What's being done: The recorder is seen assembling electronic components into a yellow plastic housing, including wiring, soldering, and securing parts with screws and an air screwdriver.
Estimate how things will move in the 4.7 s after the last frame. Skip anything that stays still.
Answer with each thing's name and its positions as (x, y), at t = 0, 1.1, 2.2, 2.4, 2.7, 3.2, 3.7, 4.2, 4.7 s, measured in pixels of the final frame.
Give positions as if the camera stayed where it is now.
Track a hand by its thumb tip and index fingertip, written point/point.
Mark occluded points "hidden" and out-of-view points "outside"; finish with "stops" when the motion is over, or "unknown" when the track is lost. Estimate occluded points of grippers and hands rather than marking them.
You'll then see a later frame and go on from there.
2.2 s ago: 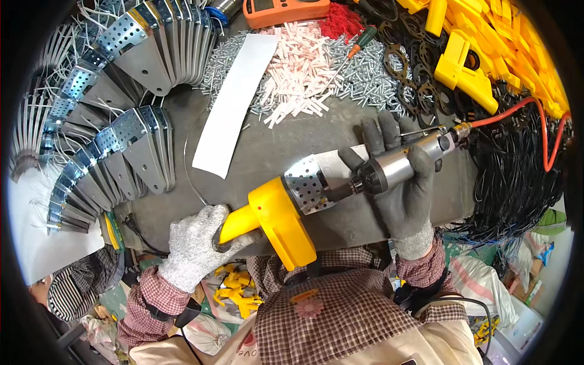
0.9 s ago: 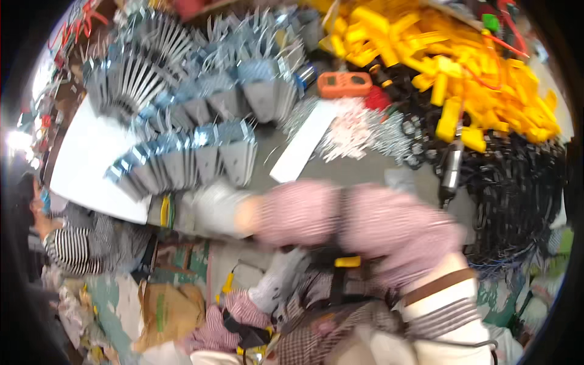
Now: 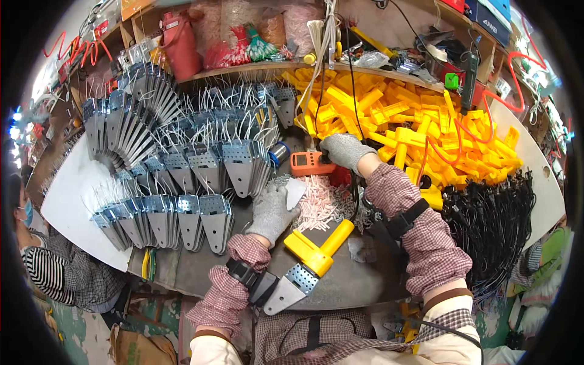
assembled yellow housing with metal plate: (307, 263) (307, 263) (306, 243) (321, 234) (237, 298) outside hidden hidden hidden
sheet of green stickers: (294, 193) (268, 205) (274, 220) stops
metal heating plate with perforated bracket: (214, 222) (214, 222) (214, 222) (214, 222) (214, 222) (214, 222) (214, 222) (222, 223) (319, 252)
left hand: (295, 206)/(283, 196) (274, 201)/(271, 193) (336, 247)/(331, 223) (347, 224)/(343, 221) (267, 288)/(256, 271) outside (228, 298)/(227, 285) (213, 198)/(214, 184) (292, 234)/(307, 210)
right hand: (329, 155)/(329, 152) (281, 201)/(282, 190) (322, 154)/(319, 153) (333, 151)/(328, 145) (309, 294)/(285, 269) (290, 340)/(278, 329) (290, 301)/(287, 283) outside (316, 344)/(299, 338)

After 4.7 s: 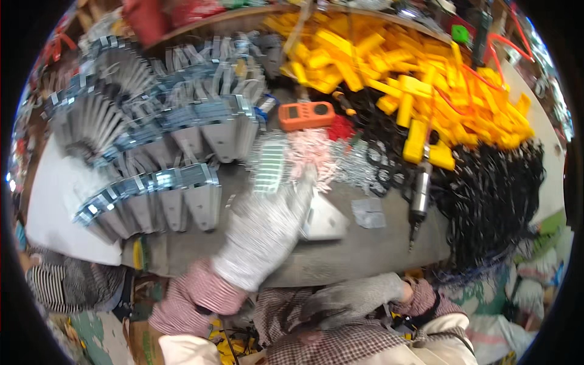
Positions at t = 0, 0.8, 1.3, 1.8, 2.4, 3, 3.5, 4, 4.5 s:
metal heating plate with perforated bracket: (321, 222) (345, 237) (358, 238) (361, 238) (364, 238) (337, 248) (341, 243) stops
black spacer ring: hidden (308, 250) (278, 257) (282, 259) (286, 260) (310, 258) (314, 245) (314, 249) (317, 251)
yellow plastic housing half: hidden hidden hidden hidden hidden hidden (421, 74) (300, 257) (297, 261)
left hand: (288, 203)/(305, 173) (332, 267)/(326, 209) (295, 275)/(288, 233) (300, 277)/(290, 232) (305, 274)/(294, 235) (318, 275)/(320, 227) (309, 273)/(286, 212) (303, 259)/(294, 225) (305, 300)/(316, 244)
right hand: (325, 328)/(306, 320) (323, 265)/(315, 255) (310, 255)/(299, 236) (313, 257)/(305, 244) (317, 260)/(305, 244) (355, 238)/(346, 213) (420, 90)/(432, 67) (354, 252)/(354, 221) (364, 169)/(369, 165)

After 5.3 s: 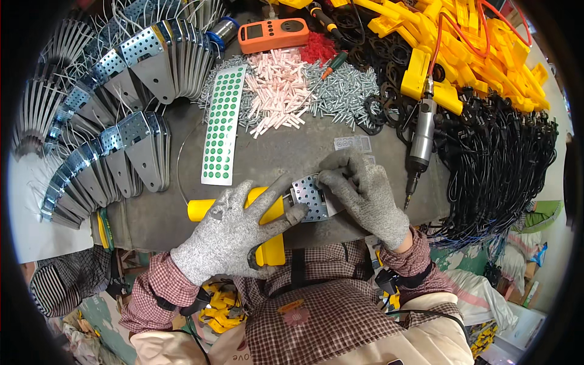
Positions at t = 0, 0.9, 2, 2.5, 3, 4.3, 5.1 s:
silver air screwdriver: (422, 139) (422, 139) (422, 139) (422, 139) (422, 131) (387, 161) (393, 170)
metal heating plate with perforated bracket: (321, 196) (351, 187) (331, 192) (325, 182) (331, 186) (327, 188) (325, 182)
yellow plastic housing half: (260, 215) (272, 224) (276, 221) (277, 230) (279, 224) (279, 226) (281, 229)
left hand: (272, 268)/(296, 211) (283, 267)/(304, 208) (285, 263)/(300, 198) (291, 266)/(297, 195) (288, 264)/(305, 210) (299, 269)/(310, 213) (298, 268)/(295, 195)
right hand: (325, 177)/(325, 169) (306, 199)/(298, 186) (346, 126)/(342, 117) (307, 222)/(307, 211) (412, 148)/(443, 119) (402, 144)/(397, 127) (406, 154)/(403, 133)

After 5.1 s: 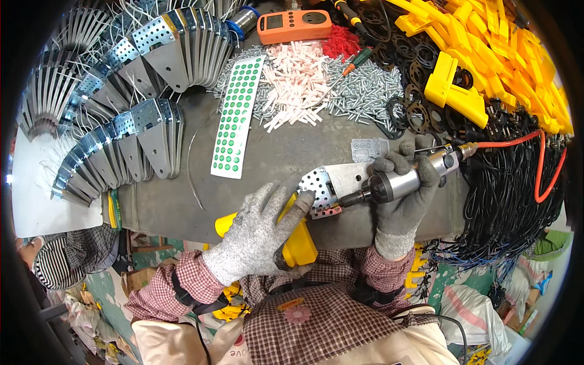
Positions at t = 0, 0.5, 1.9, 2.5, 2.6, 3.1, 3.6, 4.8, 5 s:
silver air screwdriver: (409, 181) (441, 141) (433, 115) stops
metal heating plate with perforated bracket: (336, 185) (356, 185) (266, 206) stops
yellow plastic housing half: (287, 228) (297, 234) (314, 207) stops
black power cord: hidden hidden hidden hidden hidden hidden (535, 179) (418, 127) (411, 106)
left hand: (300, 269)/(305, 195) (348, 217)/(325, 184) (250, 259)/(247, 245) (297, 122)/(291, 113) (293, 115)/(289, 105) (282, 116)/(282, 107) (328, 140)/(330, 130) (308, 179)/(317, 157) (333, 146)/(339, 117)
right hand: (425, 164)/(424, 140) (456, 120)/(442, 101) (365, 214)/(369, 202) (366, 272)/(355, 259) (383, 260)/(371, 242) (523, 181)/(527, 173) unknown

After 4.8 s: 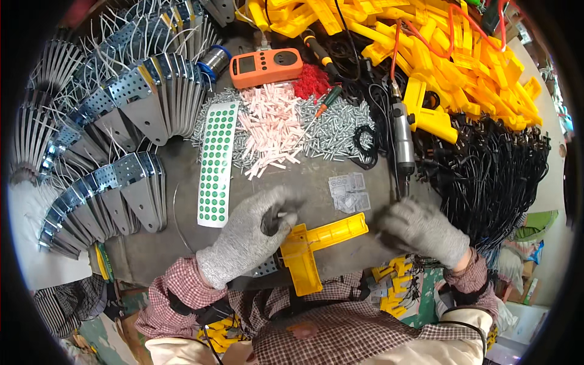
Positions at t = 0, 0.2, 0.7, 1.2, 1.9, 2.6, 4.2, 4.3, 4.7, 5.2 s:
black power cord: (388, 155) (381, 143) (377, 140) (379, 144) (383, 150) (388, 159) (393, 154) (391, 155) (391, 167) (389, 136)
small red sleeve: hidden hidden hidden hidden hidden hidden hidden hidden (305, 86) (315, 186)
pale pink insulating sleeves: hidden hidden (288, 172) (269, 172) (270, 172) (271, 173) hidden hidden hidden hidden
left hand: (292, 221)/(299, 199) (314, 191)/(316, 162) (280, 177)/(285, 162) (274, 176)/(275, 167) (301, 193)/(301, 173) (278, 178)/(275, 167) (190, 173)/(197, 176) (191, 231)/(183, 240) (307, 92)/(288, 96) (310, 199)/(302, 197)
right hand: (396, 238)/(379, 224) (343, 197)/(335, 176) (304, 184)/(301, 172) (309, 188)/(305, 174) (309, 180)/(300, 163) (317, 193)/(314, 185) (335, 190)/(323, 174) (332, 181)/(319, 167) (319, 197)/(318, 176) (352, 144)/(344, 147)

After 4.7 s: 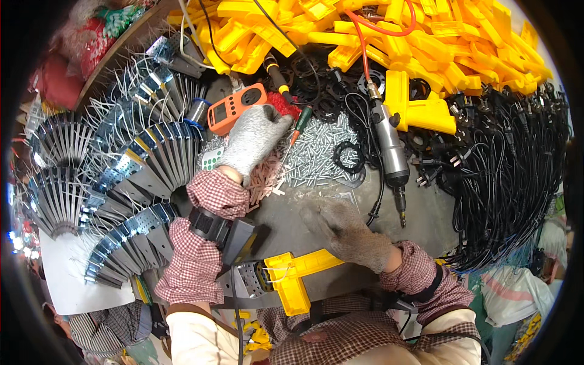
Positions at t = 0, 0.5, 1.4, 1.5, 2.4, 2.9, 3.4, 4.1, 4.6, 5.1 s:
metal heating plate with perforated bracket: (242, 278) (242, 278) (226, 284) (229, 281) (218, 274) stops
yellow plastic housing half: (292, 273) (292, 273) (291, 275) (292, 272) (279, 277) stops
black power cord: (378, 182) (365, 151) (367, 197) (368, 198) (357, 202) (350, 206) (344, 206) (329, 216) (335, 212) (346, 212)
small red sleeve: (285, 113) (292, 218) hidden hidden (265, 255) (266, 258) hidden hidden hidden hidden
left hand: (287, 119)/(273, 127) (286, 232)/(283, 229) (290, 289)/(285, 279) (294, 296)/(292, 286) (283, 254)/(273, 238) (285, 255)/(278, 238) (282, 257)/(278, 246) (276, 267)/(272, 256) (283, 262)/(280, 248) (281, 264)/(287, 251)
right hand: (302, 227)/(302, 205) (325, 170)/(320, 174) (316, 271)/(298, 256) (313, 264)/(299, 249) (299, 230)/(295, 226) (295, 245)/(295, 237) (296, 250)/(290, 242) (293, 254)/(284, 245) (295, 259)/(290, 245) (296, 259)/(291, 245)

